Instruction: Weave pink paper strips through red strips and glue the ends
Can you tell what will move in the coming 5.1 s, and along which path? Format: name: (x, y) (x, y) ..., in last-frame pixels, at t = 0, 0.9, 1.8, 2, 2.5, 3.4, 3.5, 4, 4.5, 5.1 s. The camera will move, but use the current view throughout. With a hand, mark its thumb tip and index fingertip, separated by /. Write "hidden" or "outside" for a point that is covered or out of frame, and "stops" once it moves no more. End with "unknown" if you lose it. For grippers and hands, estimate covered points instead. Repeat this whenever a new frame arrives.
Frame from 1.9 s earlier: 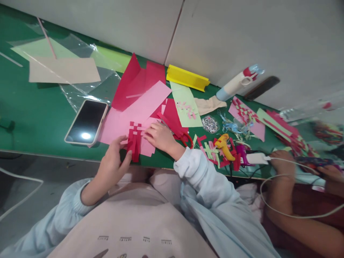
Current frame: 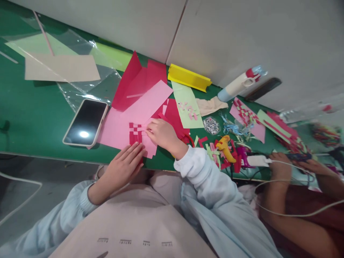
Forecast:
left hand: (141, 163)/(148, 151) (129, 145)/(133, 138) (129, 134)/(127, 135) (128, 134)/(127, 134) (128, 132)/(127, 133) (127, 132)/(126, 133) (125, 132)/(125, 137) (132, 140)/(129, 146) (132, 141)/(129, 147) (130, 139)/(129, 141)
right hand: (145, 129)/(146, 131) (135, 127)/(131, 125) (133, 128)/(131, 128) (132, 129)/(132, 129) (132, 127)/(133, 129) (133, 129)/(132, 131) (134, 127)/(133, 129) (135, 135)/(134, 123) (136, 135)/(134, 124) (133, 128)/(134, 129)

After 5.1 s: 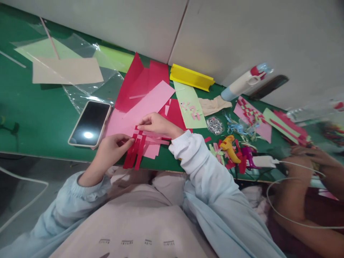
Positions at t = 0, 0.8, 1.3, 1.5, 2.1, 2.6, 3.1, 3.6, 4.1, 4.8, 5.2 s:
left hand: (133, 140)/(132, 142) (133, 136)/(132, 138) (136, 140)/(134, 142) (134, 140)/(133, 142) (131, 137)/(130, 134) (131, 134)/(129, 136) (130, 133)/(127, 136) (129, 132)/(128, 134) (136, 157)/(143, 148) stops
right hand: (136, 129)/(136, 130) (134, 137)/(135, 135) (134, 132)/(135, 132) (134, 131)/(137, 132) (137, 134)/(139, 135) (135, 134)/(135, 134) (139, 134)/(137, 132) (141, 133)/(139, 131) (144, 137)/(145, 134) (145, 140)/(147, 141) (146, 137)/(148, 140)

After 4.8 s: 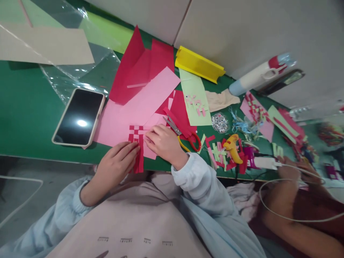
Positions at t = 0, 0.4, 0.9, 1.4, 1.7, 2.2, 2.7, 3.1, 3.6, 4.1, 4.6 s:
red and pink woven paper strips: (138, 137) (138, 136) (137, 136) (137, 136) (137, 136) (136, 137) (138, 139) (140, 145) (143, 147) (146, 154) (146, 155)
left hand: (134, 157)/(141, 148) (133, 158)/(141, 149) (141, 171)/(146, 160) (139, 167)/(145, 162) (137, 159)/(141, 146) (135, 147)/(136, 136) (134, 148)/(137, 137) (128, 151)/(139, 143) (130, 155)/(138, 148) (139, 162)/(142, 149) (139, 160)/(145, 149)
right hand: (145, 138)/(147, 138) (146, 135)/(148, 138) (146, 135)/(142, 131) (145, 135)/(142, 134) (146, 135)/(140, 133) (144, 136)/(139, 134) (145, 135)/(140, 133) (140, 156)/(148, 144) (146, 168)/(147, 150) (155, 168)/(157, 152) (145, 165)/(151, 151)

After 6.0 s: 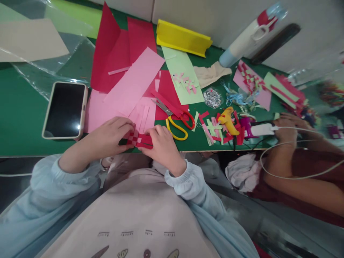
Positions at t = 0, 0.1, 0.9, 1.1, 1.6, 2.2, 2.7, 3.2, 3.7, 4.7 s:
left hand: (133, 143)/(135, 135) (133, 144)/(135, 134) (131, 143)/(133, 137) (131, 144)/(133, 137) (131, 144)/(132, 138) (131, 142)/(135, 136) (131, 142)/(135, 136) (134, 142)/(141, 132) (134, 143)/(141, 135) (134, 143)/(141, 132)
right hand: (141, 147)/(146, 135) (142, 147)/(145, 136) (142, 148)/(146, 141) (141, 148)/(146, 142) (142, 148)/(146, 143) (142, 147)/(146, 140) (142, 147)/(146, 141) (139, 147)/(146, 135) (139, 147)/(146, 137) (141, 148)/(150, 135)

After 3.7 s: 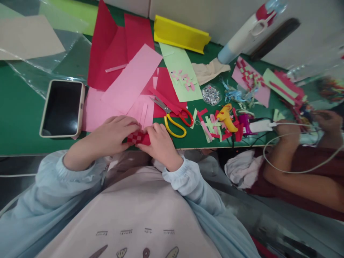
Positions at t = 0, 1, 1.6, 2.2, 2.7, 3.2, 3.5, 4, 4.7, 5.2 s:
red and pink woven paper strips: (139, 136) (139, 136) (138, 136) (139, 138) (140, 141) (140, 141) (133, 141) (122, 147) (123, 144) (132, 136)
left hand: (133, 140)/(139, 133) (132, 140)/(139, 129) (131, 142)/(137, 125) (129, 152)/(131, 141) (130, 153)/(134, 150) (130, 153)/(133, 155) (125, 154)/(126, 156) (114, 161)/(115, 162) (113, 159)/(116, 160) (124, 151)/(125, 149)
right hand: (137, 145)/(144, 134) (140, 145)/(148, 132) (141, 147)/(146, 133) (154, 151)/(154, 138) (159, 150)/(157, 141) (164, 145)/(162, 144) (159, 143)/(155, 142) (137, 150)/(135, 144) (143, 137)/(135, 132) (157, 141)/(152, 126)

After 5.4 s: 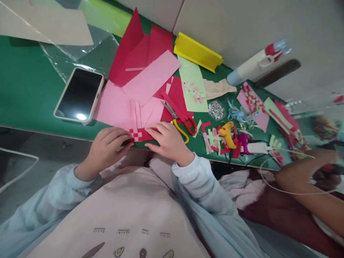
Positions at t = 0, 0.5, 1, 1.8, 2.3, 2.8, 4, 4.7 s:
red and pink woven paper strips: (138, 133) (138, 134) (137, 136) (143, 126) (141, 130) (140, 132) (140, 135) (139, 136)
left hand: (130, 144)/(132, 139) (131, 148)/(134, 141) (128, 148)/(135, 144) (140, 125)/(131, 134) (144, 126)/(141, 132) (133, 125)/(128, 134) (136, 130)/(138, 136) (145, 143)/(145, 132)
right hand: (146, 144)/(146, 130) (141, 144)/(139, 132) (141, 143)/(141, 135) (148, 123)/(145, 117) (148, 122)/(143, 120) (148, 125)/(143, 122) (148, 139)/(144, 127) (147, 140)/(144, 128)

